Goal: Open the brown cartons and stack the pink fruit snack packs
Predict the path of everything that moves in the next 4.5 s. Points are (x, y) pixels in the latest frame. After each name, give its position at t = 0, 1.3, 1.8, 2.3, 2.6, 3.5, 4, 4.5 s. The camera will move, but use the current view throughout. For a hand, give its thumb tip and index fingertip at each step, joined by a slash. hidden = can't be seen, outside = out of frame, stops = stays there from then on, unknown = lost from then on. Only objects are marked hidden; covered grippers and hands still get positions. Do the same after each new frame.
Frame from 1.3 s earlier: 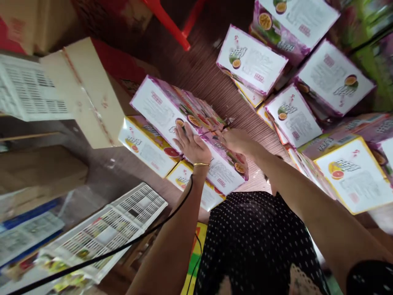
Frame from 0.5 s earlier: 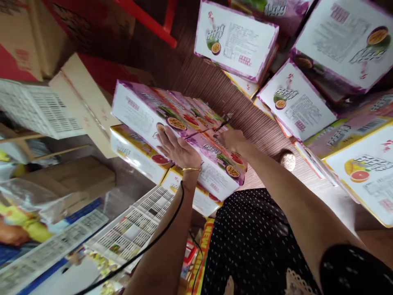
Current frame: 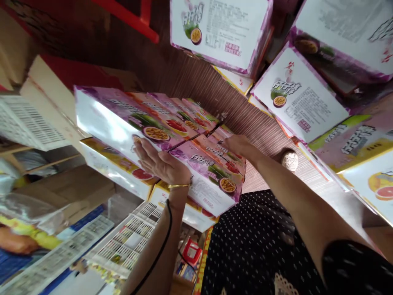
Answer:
small utility knife: (222, 143) hidden hidden hidden (75, 239) hidden hidden hidden
right hand: (226, 141)/(232, 147) (232, 145)/(236, 147) (233, 133)/(235, 136) unknown

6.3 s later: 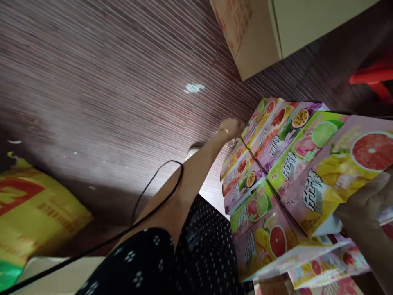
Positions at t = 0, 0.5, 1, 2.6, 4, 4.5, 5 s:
small utility knife: hidden hidden (218, 218) hidden hidden (206, 171) outside
left hand: (243, 126)/(240, 130) (235, 136)/(232, 139) (217, 230)/(218, 235) unknown

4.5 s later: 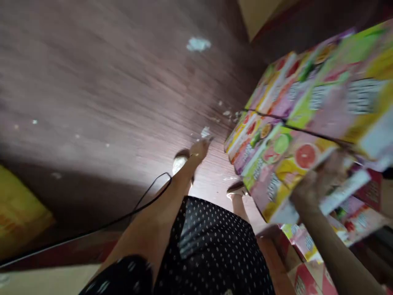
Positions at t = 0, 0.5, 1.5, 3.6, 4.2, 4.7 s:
small utility knife: (209, 140) (288, 235) hidden outside outside outside
stack of fruit snack packs with yellow and purple tops: (332, 90) (332, 90) (332, 90) (338, 129) stops
stack of fruit snack packs with yellow and purple tops: (289, 168) (289, 168) (289, 168) (289, 168) (290, 187) (312, 197)
left hand: (209, 145)/(208, 150) (286, 232)/(288, 261) unknown
right hand: (307, 175)/(336, 154) (342, 194)/(348, 160) (388, 234)/(368, 209) outside (363, 202)/(350, 197) (368, 208)/(360, 205)

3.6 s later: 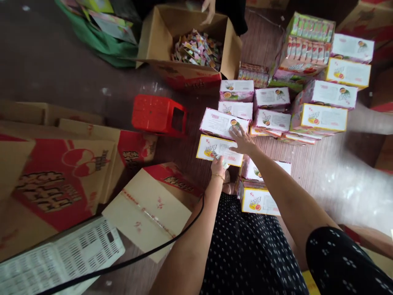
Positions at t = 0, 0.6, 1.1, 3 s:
small utility knife: (221, 161) (205, 166) (199, 175) hidden
stack of fruit snack packs with yellow and purple tops: (264, 187) (265, 185) (271, 165) (268, 148)
left hand: (224, 154)/(222, 153) (209, 161)/(206, 161) (200, 169)/(199, 169) unknown
right hand: (229, 147)/(229, 130) (260, 179)/(262, 165) (266, 155)/(268, 142) (272, 157)/(271, 139)

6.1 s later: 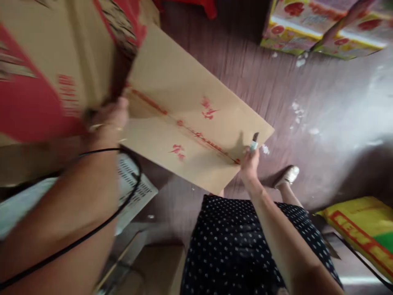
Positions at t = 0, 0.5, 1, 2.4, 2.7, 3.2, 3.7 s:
small utility knife: hidden (299, 125) (371, 146) (368, 141) (362, 147) (367, 153) (361, 142)
brown carton sealed with red-printed tape: hidden (227, 132) (295, 122) (309, 126) stops

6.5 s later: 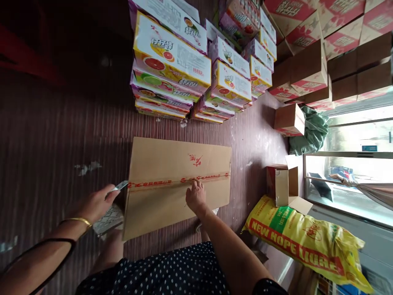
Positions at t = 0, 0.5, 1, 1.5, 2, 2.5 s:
small utility knife: (120, 187) (109, 228) (154, 205) (157, 196) (142, 191) (139, 189)
left hand: (116, 189)/(110, 196) (106, 230)/(106, 236) (148, 207)/(153, 209) (142, 218)/(124, 215) (123, 219)/(126, 217) (122, 222)/(119, 219)
right hand: (187, 189)/(187, 183) (176, 195)/(178, 187) (146, 207)/(138, 212) (157, 200)/(155, 196) (143, 194)/(146, 193) (150, 190)/(149, 188)

